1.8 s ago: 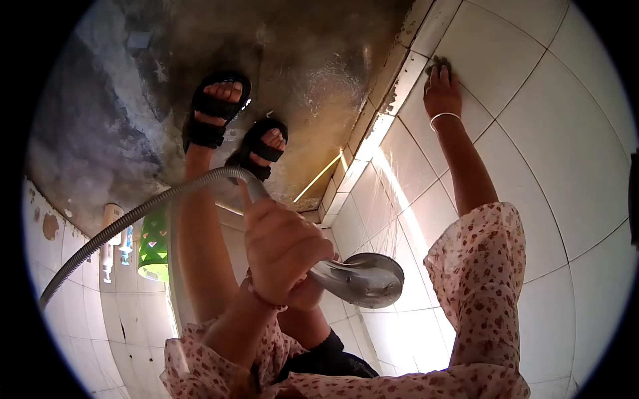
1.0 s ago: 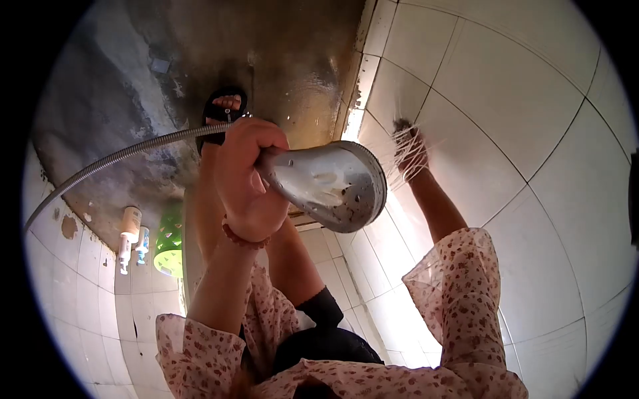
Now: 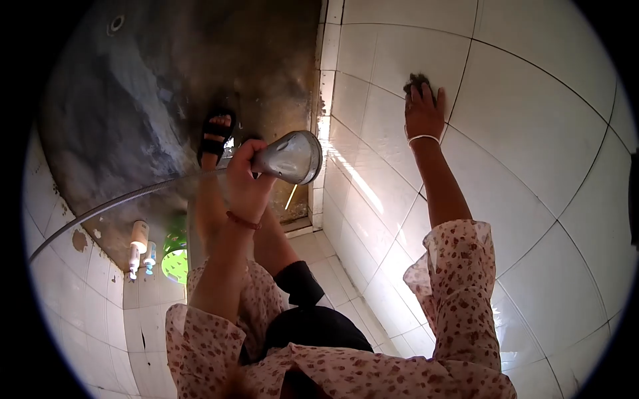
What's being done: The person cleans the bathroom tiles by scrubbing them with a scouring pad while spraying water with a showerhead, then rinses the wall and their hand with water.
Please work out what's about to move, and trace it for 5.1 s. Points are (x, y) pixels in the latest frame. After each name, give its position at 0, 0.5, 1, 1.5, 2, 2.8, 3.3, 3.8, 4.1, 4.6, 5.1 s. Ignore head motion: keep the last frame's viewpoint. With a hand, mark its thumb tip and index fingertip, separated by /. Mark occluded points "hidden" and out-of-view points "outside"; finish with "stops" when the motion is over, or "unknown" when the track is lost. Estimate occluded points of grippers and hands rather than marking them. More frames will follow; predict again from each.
chrome handheld showerhead: (290, 158) (291, 175) (265, 147) (288, 132) (311, 151) (381, 179) (478, 248) (551, 397) (567, 388) (591, 334) (585, 358)
gray steel wool scouring pad: (417, 86) (425, 81) (405, 72) (392, 88) (379, 206) (454, 112) (515, 222) (517, 221) (587, 266) (472, 359) (512, 284)
left hand: (276, 168)/(267, 151) (280, 182)/(268, 167) (258, 155)/(245, 143) (273, 143)/(260, 132) (285, 156)/(277, 139) (360, 196)/(348, 168) (469, 285)/(464, 236) outside/(545, 387) outside/(569, 376) (566, 358)/(596, 315) (565, 365)/(578, 343)
right hand: (406, 110)/(410, 101) (415, 109)/(417, 102) (399, 88)/(401, 77) (396, 103)/(395, 102) (382, 212)/(377, 204) (447, 137)/(447, 121) (508, 238)/(511, 228) (510, 230)/(515, 220) (564, 279)/(571, 271) (472, 351)/(475, 355) (500, 289)/(511, 286)

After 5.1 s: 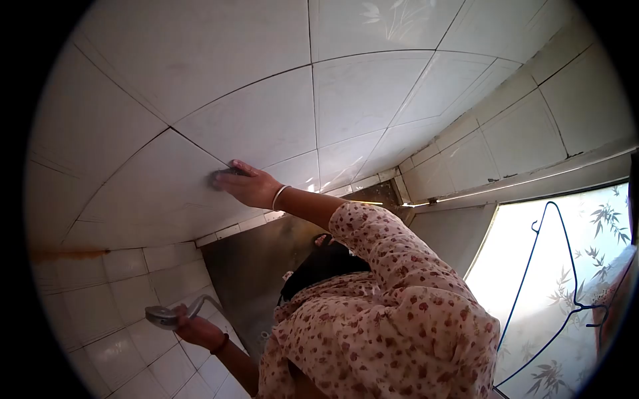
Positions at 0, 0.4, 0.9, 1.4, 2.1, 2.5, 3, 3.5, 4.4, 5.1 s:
chrome handheld showerhead: (167, 317) (170, 310) (166, 319) (152, 321) (151, 345) (171, 329) (194, 293) (221, 268) (208, 281) (220, 273)
gray steel wool scouring pad: (224, 179) (282, 149) (356, 57) (169, 156) (109, 74) (232, 123) (212, 170) (357, 122) (278, 160) (359, 140)
left hand: (178, 316)/(176, 309) (182, 313)/(177, 305) (179, 337)/(176, 310) (161, 332)/(164, 317) (160, 350)/(159, 338) (179, 336)/(173, 322) (207, 304)/(202, 288) (229, 273)/(229, 273) (219, 281)/(206, 272) (235, 277)/(217, 268)
right hand: (237, 189)/(225, 182) (294, 163)/(277, 156) (348, 67)/(344, 44) (186, 169)/(176, 164) (136, 105)/(126, 104) (251, 141)/(236, 134) (231, 181)/(217, 176) (365, 135)/(357, 128) (288, 156)/(281, 153) (361, 137)/(360, 131)

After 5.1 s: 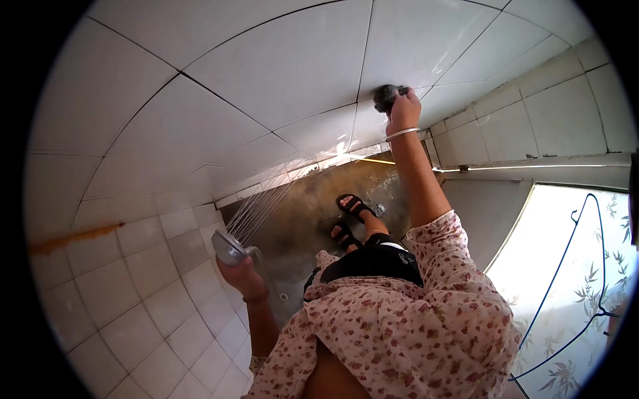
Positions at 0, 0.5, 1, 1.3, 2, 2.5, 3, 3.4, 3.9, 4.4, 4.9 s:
chrome handheld showerhead: (230, 249) (227, 242) (186, 264) (119, 308) (69, 325) (89, 331) (99, 330) (114, 305) (171, 282) (187, 312) (196, 315)
gray steel wool scouring pad: (388, 98) (361, 98) (485, 48) hidden hidden hidden hidden outside (148, 115) (119, 202) (147, 195)
left hand: (246, 254)/(227, 243) (242, 252)/(225, 237) (194, 267)/(194, 262) (130, 322)/(133, 305) (81, 334)/(84, 322) (101, 340)/(103, 327) (112, 343)/(115, 329) (125, 318)/(131, 305) (178, 294)/(176, 280) (193, 321)/(195, 307) (200, 325)/(203, 311)
right hand: (391, 94)/(390, 88) (371, 95)/(359, 91) (473, 51)/(485, 42) unknown

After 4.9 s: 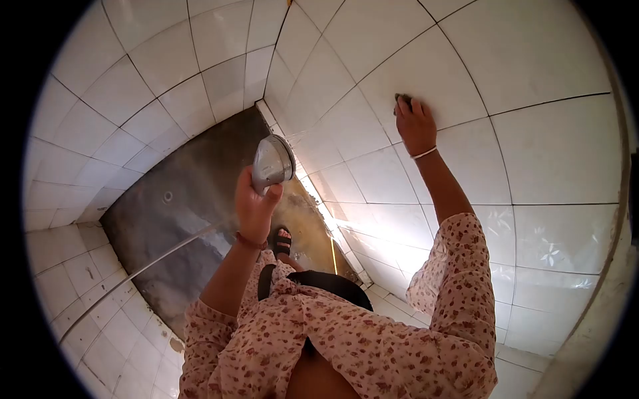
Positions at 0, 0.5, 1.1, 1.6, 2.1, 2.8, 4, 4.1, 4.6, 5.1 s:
chrome handheld showerhead: (272, 165) (268, 170) (274, 170) (272, 166) (290, 186) (269, 216) (308, 153) (311, 147) (295, 171) (272, 170)
gray steel wool scouring pad: (403, 103) (401, 98) (391, 131) (402, 122) (375, 163) (355, 187) (343, 46) (347, 39) (319, 80) (323, 135)
left hand: (279, 186)/(267, 171) (274, 194)/(263, 179) (276, 192)/(268, 175) (275, 186)/(267, 171) (293, 202)/(282, 192) (276, 227)/(260, 222) (318, 171)/(300, 163) (321, 167)/(301, 159) (307, 186)/(285, 180) (283, 182)/(262, 180)
right hand: (400, 112)/(403, 106) (402, 108)/(401, 101) (395, 130)/(395, 129) (409, 122)/(405, 117) (375, 172)/(372, 165) (355, 193)/(354, 186) (349, 58)/(341, 47) (350, 56)/(341, 43) (326, 91)/(320, 83) (324, 135)/(319, 128)

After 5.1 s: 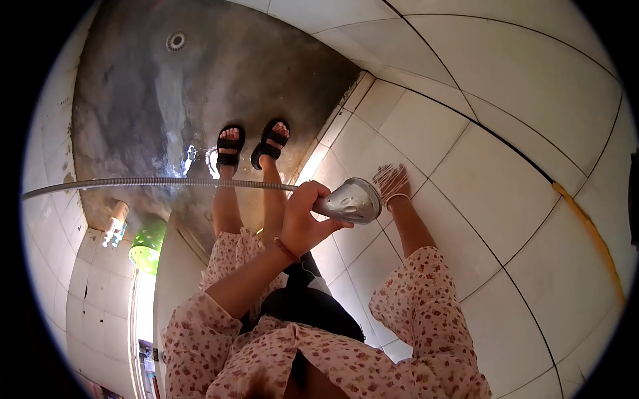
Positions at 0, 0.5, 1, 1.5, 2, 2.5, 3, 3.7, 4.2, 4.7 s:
chrome handheld showerhead: (350, 202) (335, 191) (323, 202) (364, 248) (341, 235) (404, 273) (575, 288) hidden hidden hidden
gray steel wool scouring pad: (384, 176) (369, 178) (410, 132) (441, 150) (427, 172) (534, 172) (589, 253) (605, 311) hidden hidden
left hand: (347, 225)/(330, 198) (333, 210)/(314, 189) (322, 222)/(305, 203) (352, 270)/(337, 238) (332, 258)/(316, 229) (387, 301)/(378, 265) (544, 340)/(537, 292) unknown
right hand: (386, 179)/(387, 166) (368, 181)/(369, 170) (404, 147)/(405, 134) (434, 157)/(439, 156) (431, 177)/(434, 171) (530, 189)/(535, 175) (576, 267)/(589, 259) (605, 312)/(602, 313) unknown

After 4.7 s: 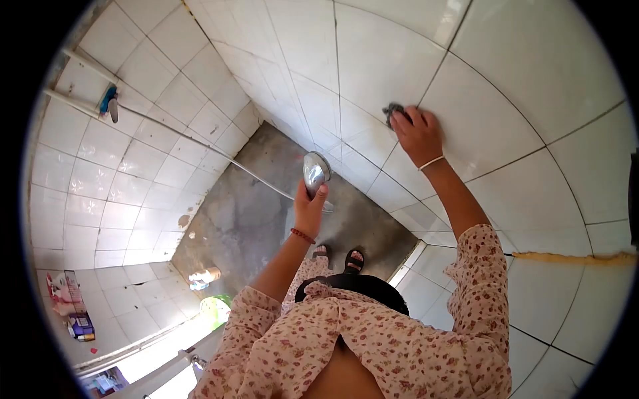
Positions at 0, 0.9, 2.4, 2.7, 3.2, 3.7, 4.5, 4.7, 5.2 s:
chrome handheld showerhead: (316, 175) (250, 217) (238, 190) (239, 185) (256, 181) (259, 171) (254, 172) stops
gray steel wool scouring pad: (395, 115) (298, 118) (300, 146) (266, 105) (281, 125) (270, 114) (252, 101) (278, 120) (259, 103)
left hand: (325, 183)/(320, 181) (252, 230)/(254, 225) (240, 196)/(236, 198) (241, 193)/(237, 193) (258, 186)/(254, 183) (263, 178)/(258, 177) (258, 179)/(254, 178) stops
right hand: (398, 120)/(400, 115) (309, 130)/(299, 122) (300, 147)/(302, 145) (270, 110)/(269, 106) (281, 123)/(283, 123) (267, 111)/(267, 109) (256, 102)/(256, 102) (270, 111)/(270, 110) (263, 106)/(264, 103)

